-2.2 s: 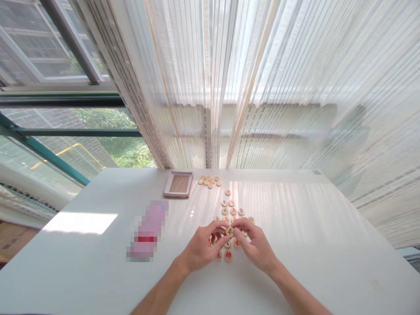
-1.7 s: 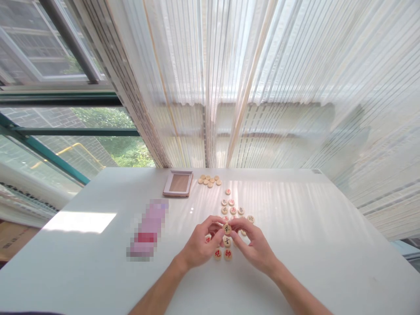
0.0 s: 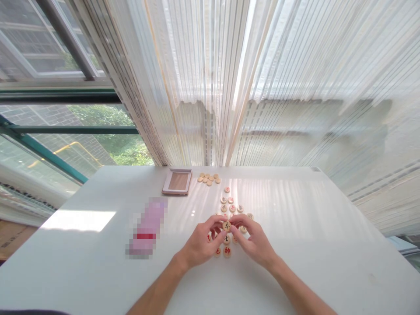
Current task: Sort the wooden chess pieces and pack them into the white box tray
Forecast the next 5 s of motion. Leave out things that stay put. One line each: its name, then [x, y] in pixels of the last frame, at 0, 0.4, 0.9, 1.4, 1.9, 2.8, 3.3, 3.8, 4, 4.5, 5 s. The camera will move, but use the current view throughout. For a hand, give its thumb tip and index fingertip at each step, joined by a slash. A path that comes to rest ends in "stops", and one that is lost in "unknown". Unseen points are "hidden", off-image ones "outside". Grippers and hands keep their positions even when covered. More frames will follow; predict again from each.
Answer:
left hand: [227, 232]/[228, 221] [228, 235]/[231, 229] [226, 234]/[230, 226] [227, 232]/[228, 223] [225, 230]/[225, 226] [222, 225]/[225, 225] [224, 230]/[226, 222] [227, 237]/[228, 228] [228, 239]/[230, 230] [228, 240]/[229, 229] [225, 237]/[225, 226]

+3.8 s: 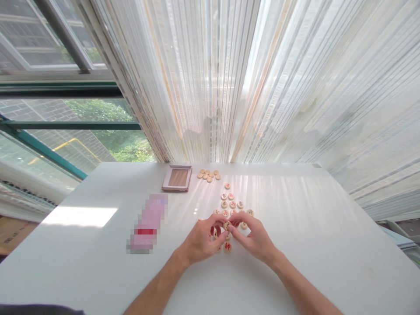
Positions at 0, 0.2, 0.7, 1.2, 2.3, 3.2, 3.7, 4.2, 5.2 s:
round wooden chess piece with black character: [227, 225] [229, 227] [227, 228] [226, 226] [197, 203] [201, 200] [213, 203] [215, 205] [217, 205]
left hand: [227, 233]/[229, 224] [229, 235]/[231, 226] [229, 235]/[230, 225] [226, 233]/[226, 222] [202, 202]/[205, 196] [207, 202]/[208, 200] [216, 206]/[219, 206] [215, 205]/[219, 204] [218, 210]/[222, 205]
right hand: [230, 227]/[228, 225] [229, 229]/[230, 227] [231, 223]/[231, 226] [231, 226]/[227, 223] [257, 195]/[256, 195] stops

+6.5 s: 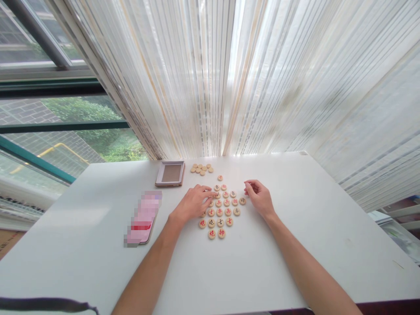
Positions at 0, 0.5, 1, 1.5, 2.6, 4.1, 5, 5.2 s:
round wooden chess piece with black character: [202, 173] [201, 176] [199, 178] [198, 181] [212, 212] [214, 220] [214, 214] [214, 215]
left hand: [212, 198]/[219, 195] [199, 176]/[205, 170] [198, 184]/[207, 179] [203, 184]/[208, 179] [212, 216]/[215, 206] [216, 226]/[218, 215] [213, 220]/[215, 212] [215, 221]/[216, 211]
right hand: [246, 183]/[245, 184] [246, 183]/[245, 184] [245, 183]/[244, 184] [244, 186]/[243, 185] [221, 217]/[217, 210] [220, 223]/[216, 215] [219, 220]/[216, 212] [219, 220]/[216, 213]

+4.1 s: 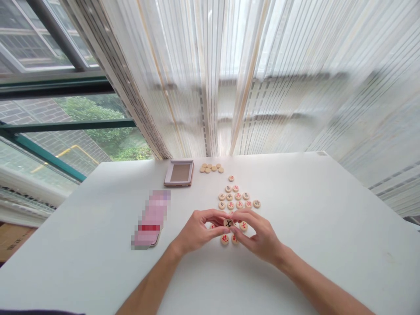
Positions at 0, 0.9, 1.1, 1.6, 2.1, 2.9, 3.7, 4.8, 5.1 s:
round wooden chess piece with black character: [228, 223] [228, 217] [227, 218] [217, 204] [229, 217] [230, 214] [229, 213] [232, 221] [232, 220]
left hand: [230, 231]/[232, 218] [227, 223]/[229, 214] [229, 225]/[230, 213] [217, 210]/[216, 200] [228, 222]/[231, 214] [228, 219]/[228, 210] [229, 221]/[229, 208] [230, 228]/[234, 217] [229, 225]/[232, 214]
right hand: [235, 227]/[230, 218] [233, 223]/[230, 215] [233, 223]/[230, 215] [245, 208]/[242, 199] [234, 220]/[231, 216] [236, 217]/[233, 212] [234, 219]/[231, 210] [234, 217]/[234, 220] [237, 216]/[232, 215]

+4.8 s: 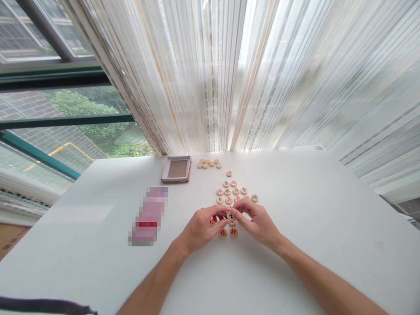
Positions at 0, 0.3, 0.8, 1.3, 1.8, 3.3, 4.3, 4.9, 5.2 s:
left hand: [228, 222]/[232, 211] [227, 219]/[230, 208] [224, 213]/[227, 205] [227, 213]/[225, 211] [222, 210]/[226, 209] [230, 223]/[233, 214] [225, 214]/[227, 208] [227, 213]/[225, 212] [224, 211]/[227, 208]
right hand: [232, 211]/[232, 214] [235, 210]/[230, 209] [232, 215]/[227, 207] [229, 219]/[225, 214] [230, 218]/[226, 210] [230, 214]/[233, 217] [231, 216]/[228, 210] stops

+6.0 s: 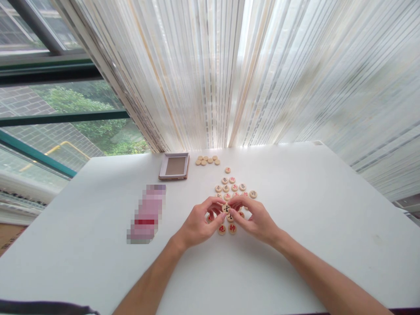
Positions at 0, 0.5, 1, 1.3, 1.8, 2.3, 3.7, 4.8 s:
round wooden chess piece with black character: [226, 208] [229, 213] [228, 210] [223, 207] [198, 189] [202, 180] [210, 198] [210, 197]
left hand: [227, 215]/[227, 205] [228, 220]/[231, 212] [226, 217]/[229, 206] [223, 213]/[224, 202] [202, 192]/[198, 188] [211, 181]/[208, 180] [213, 197]/[212, 197] [213, 199]/[211, 196]
right hand: [231, 210]/[228, 208] [230, 211]/[232, 214] [232, 208]/[229, 207] [232, 207]/[230, 208] [251, 185]/[249, 185] [262, 172]/[261, 174] [259, 175]/[258, 177] [259, 174]/[258, 177]

